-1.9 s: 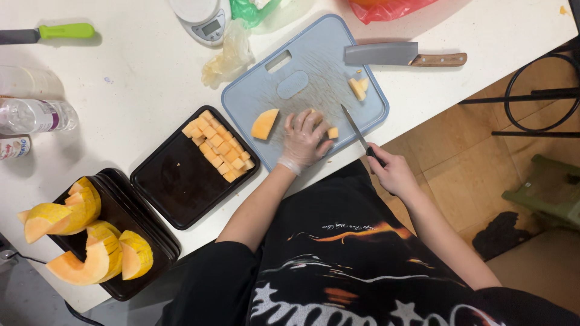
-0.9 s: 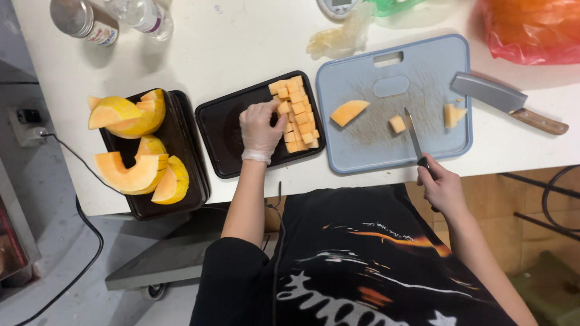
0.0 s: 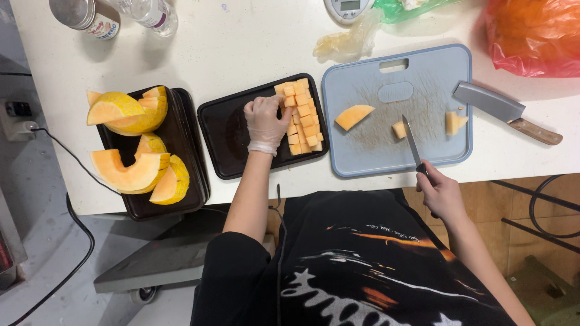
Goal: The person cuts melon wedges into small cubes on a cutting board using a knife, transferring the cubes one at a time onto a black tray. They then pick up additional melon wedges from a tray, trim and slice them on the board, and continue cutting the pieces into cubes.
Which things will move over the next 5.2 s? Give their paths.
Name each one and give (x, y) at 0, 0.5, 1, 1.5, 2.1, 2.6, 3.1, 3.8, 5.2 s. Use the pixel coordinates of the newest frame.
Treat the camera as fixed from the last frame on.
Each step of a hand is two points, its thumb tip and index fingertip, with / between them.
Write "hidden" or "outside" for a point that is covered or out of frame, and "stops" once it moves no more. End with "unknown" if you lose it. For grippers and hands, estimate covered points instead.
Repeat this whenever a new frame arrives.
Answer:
black-handled paring knife: (416, 157) (421, 148) (422, 154) (411, 161) (403, 161) (399, 165) (437, 182) (461, 155) (391, 140)
melon cube: (399, 129) (399, 129) (408, 127) (402, 133) (398, 133) (399, 140) (404, 138) (413, 118) (290, 107)
left hand: (290, 109)/(284, 101) (290, 102)/(285, 91) (393, 134)/(410, 115) (397, 142)/(395, 131) (391, 139)/(388, 134) (391, 145)/(393, 123) (402, 146)/(403, 132) (404, 129)/(414, 112) (294, 113)/(284, 102)
right hand: (418, 175)/(419, 161) (422, 167)/(422, 153) (422, 175)/(425, 159) (410, 181)/(415, 165) (401, 179)/(407, 163) (399, 188)/(403, 172) (442, 207)/(442, 193) (468, 174)/(464, 160) (398, 160)/(398, 146)

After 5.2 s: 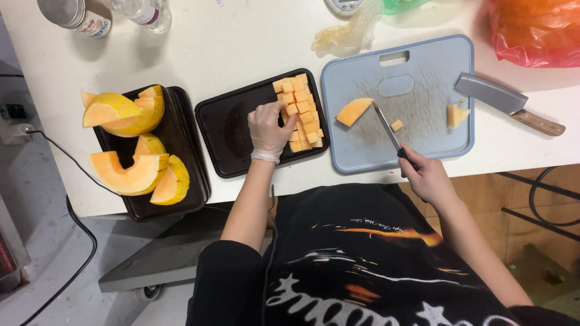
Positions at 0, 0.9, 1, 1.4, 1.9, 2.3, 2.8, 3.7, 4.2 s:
black-handled paring knife: (394, 140) (398, 146) (397, 147) (419, 146) (439, 156) (454, 170) (457, 158) (420, 157) (397, 156)
small melon offcut: (397, 125) (397, 125) (397, 125) (397, 125) (412, 125) (425, 125) (444, 118) stops
peeled melon wedge: (353, 111) (353, 111) (353, 111) (353, 111) (353, 111) (353, 111) (353, 111) (391, 127) (393, 127)
left hand: (294, 116)/(284, 105) (286, 115)/(281, 104) (286, 115)/(282, 105) (304, 121)/(301, 110) (390, 133)/(405, 120) (435, 133)/(435, 118) (391, 117)/(395, 100) (390, 147)/(383, 118) (381, 145)/(385, 117)
right hand: (401, 162)/(401, 146) (404, 168)/(404, 151) (403, 168)/(403, 151) (421, 168)/(424, 153) (432, 176)/(438, 167) (444, 187)/(448, 180) (452, 179)/(453, 171) (417, 178)/(417, 169) (397, 173)/(400, 160)

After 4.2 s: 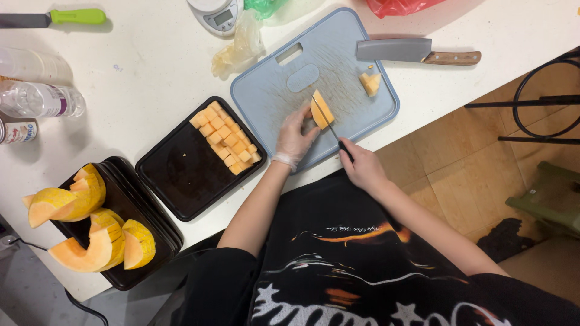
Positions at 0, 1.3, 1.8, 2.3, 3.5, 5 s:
black-handled paring knife: (335, 136) (332, 139) (332, 137) (343, 149) (375, 137) (354, 134)
melon strip: hidden hidden hidden (310, 110) (296, 96) (296, 96)
left hand: (318, 131)/(310, 104) (322, 134)/(310, 113) (321, 131)/(306, 124) (315, 125)/(304, 119) (327, 124)/(319, 106) (321, 124)/(313, 112)
right hand: (341, 152)/(340, 139) (337, 153)/(337, 139) (335, 151)/(337, 139) (355, 171)/(357, 163) (385, 154)/(382, 146) (356, 151)/(358, 137)

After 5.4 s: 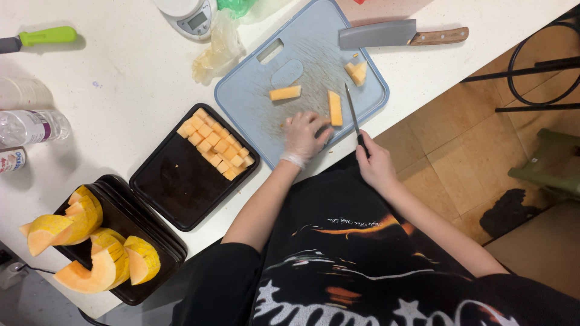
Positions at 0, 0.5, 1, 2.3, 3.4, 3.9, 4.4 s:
black-handled paring knife: (355, 123) (341, 112) (342, 119) (354, 135) (348, 98) (329, 129) (326, 138)
peeled melon wedge: (335, 109) (323, 98) (323, 97) (321, 96) (308, 90) (306, 106) (308, 105)
left hand: (332, 132)/(329, 123) (330, 117)/(317, 108) (329, 116)/(318, 109) (327, 114)/(317, 110) (311, 104)/(301, 90) (301, 120)/(294, 112) (299, 122)/(291, 114)
right hand: (358, 147)/(360, 130) (347, 131)/(346, 112) (348, 139)/(347, 122) (365, 157)/(365, 146) (355, 119)/(359, 105) (341, 150)/(337, 134) (333, 156)/(332, 139)

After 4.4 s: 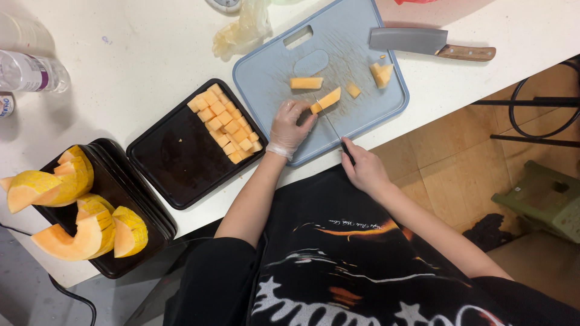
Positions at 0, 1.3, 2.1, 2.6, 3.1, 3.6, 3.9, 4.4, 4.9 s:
black-handled paring knife: (338, 137) (347, 143) (350, 132) (350, 130) (349, 131) (352, 139) (359, 132) (354, 129) (361, 141)
left hand: (314, 115)/(308, 107) (312, 114)/(309, 93) (324, 114)/(319, 102) (323, 113)/(318, 102) (323, 113)/(318, 101) (322, 111)/(316, 99) (328, 114)/(322, 93) (332, 109)/(327, 94) (329, 104)/(323, 90)
right hand: (343, 155)/(344, 138) (359, 171)/(359, 156) (357, 154)/(357, 137) (357, 153)/(357, 136) (356, 153)/(356, 136) (360, 160)/(361, 148) (366, 155)/(366, 139) (360, 149)/(361, 133) (370, 163)/(370, 150)

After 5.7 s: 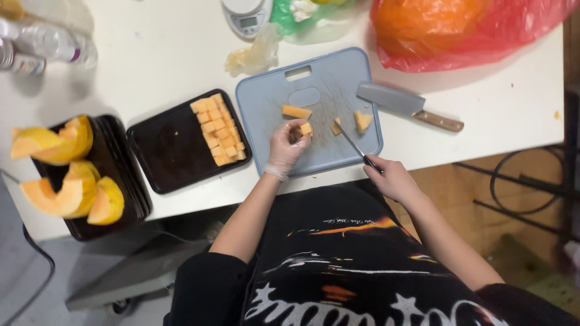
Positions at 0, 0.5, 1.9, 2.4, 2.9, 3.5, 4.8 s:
black-handled paring knife: (358, 150) (353, 131) (345, 150) (345, 156) (346, 146) (329, 149) (346, 158)
peeled melon wedge: (305, 129) (235, 138) hidden hidden hidden hidden hidden
melon cube: hidden (297, 132) (297, 132) (305, 133) (286, 140) (224, 146) (222, 144)
left hand: (306, 136)/(304, 125) (239, 145)/(230, 137) (230, 149)/(227, 140) (304, 138)/(306, 124) (283, 145)/(283, 134) (225, 152)/(218, 144) (317, 138)/(316, 128)
right hand: (364, 167)/(364, 154) (363, 145)/(358, 146) (346, 168)/(343, 165) (345, 175)/(342, 169) (347, 164)/(345, 160) (330, 165)/(329, 160) (345, 177)/(344, 168)

